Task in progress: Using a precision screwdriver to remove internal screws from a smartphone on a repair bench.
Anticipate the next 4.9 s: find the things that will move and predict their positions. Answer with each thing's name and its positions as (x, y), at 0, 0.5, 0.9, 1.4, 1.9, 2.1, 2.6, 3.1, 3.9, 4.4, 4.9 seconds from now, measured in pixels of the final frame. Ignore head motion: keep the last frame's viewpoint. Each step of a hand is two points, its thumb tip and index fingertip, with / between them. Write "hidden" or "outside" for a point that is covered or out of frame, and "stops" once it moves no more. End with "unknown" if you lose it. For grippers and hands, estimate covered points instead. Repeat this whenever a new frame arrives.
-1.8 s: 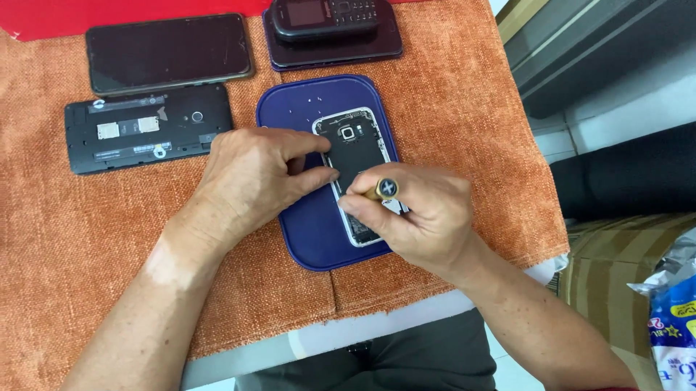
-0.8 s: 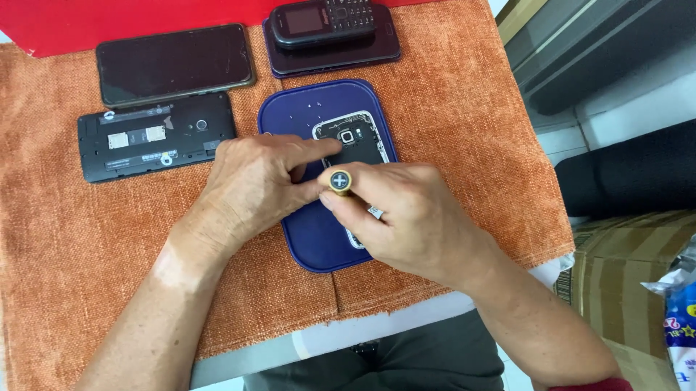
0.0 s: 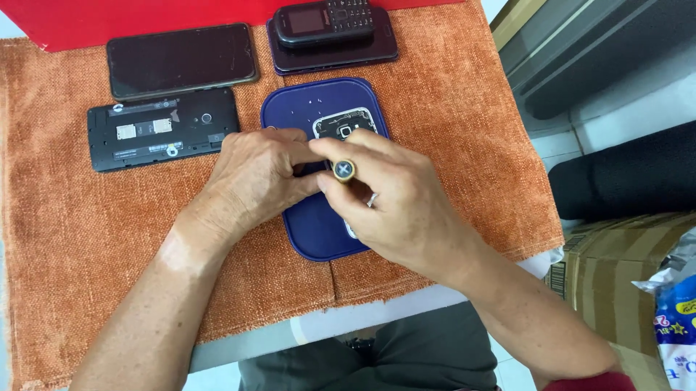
gold precision screwdriver: (344, 173) (361, 202) hidden hidden hidden hidden hidden hidden hidden hidden hidden
left hand: (339, 176)/(330, 166) (337, 173)/(341, 153) (319, 174)/(292, 176) (320, 168)/(291, 175) (318, 174)/(298, 169) (328, 174)/(299, 171) (323, 175)/(319, 168) (333, 174)/(309, 168) (333, 171)/(292, 173) (326, 173)/(314, 168) (334, 172)/(303, 169)
right hand: (321, 172)/(313, 143) (320, 185)/(340, 188) (315, 180)/(334, 183) (343, 176)/(319, 170) (330, 181)/(302, 175) (336, 185)/(307, 181) (326, 178)/(323, 171) (330, 175)/(318, 171) (325, 186)/(294, 178) (323, 173)/(317, 168) (335, 185)/(289, 174)

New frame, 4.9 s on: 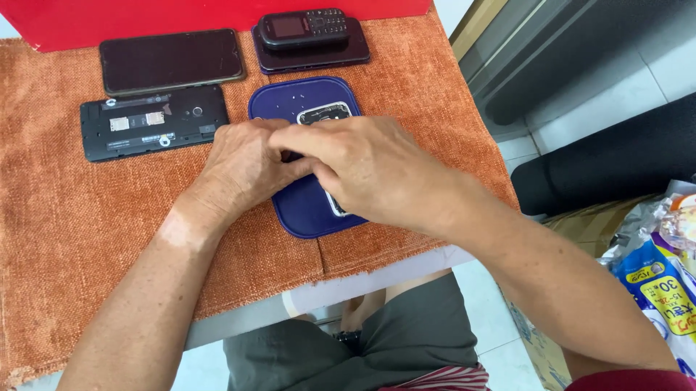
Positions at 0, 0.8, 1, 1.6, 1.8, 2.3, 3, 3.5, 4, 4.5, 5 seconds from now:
left hand: (318, 157)/(289, 156) (316, 157)/(278, 159) (315, 160)/(303, 153) (316, 161)/(320, 142) (320, 158)/(288, 154) (310, 159)/(287, 153) (312, 157)/(304, 151) (311, 158)/(307, 152) (320, 158)/(323, 141) (308, 155)/(288, 153) (312, 156)/(299, 142)
right hand: (322, 158)/(281, 147) (310, 162)/(282, 152) (316, 150)/(309, 144) (312, 151)/(297, 138) (324, 154)/(282, 153) (307, 164)/(281, 149) (317, 150)/(296, 143) (308, 144)/(307, 146) (323, 152)/(279, 125) (303, 151)/(282, 153) (312, 164)/(273, 154)

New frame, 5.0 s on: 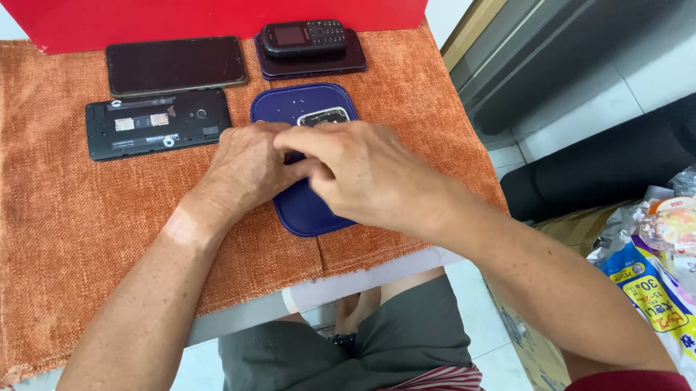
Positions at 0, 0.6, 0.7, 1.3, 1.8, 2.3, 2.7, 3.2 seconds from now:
left hand: (311, 159)/(298, 146) (318, 158)/(290, 156) (312, 159)/(302, 153) (314, 159)/(315, 152) (320, 165)/(320, 147) (312, 199)/(311, 167) (354, 219)/(321, 181) (354, 215)/(325, 181)
right hand: (315, 163)/(278, 153) (326, 157)/(284, 153) (315, 154)/(289, 149) (312, 156)/(277, 140) (333, 156)/(285, 134) (331, 141)/(303, 123) (331, 151)/(306, 123) (337, 151)/(294, 132)

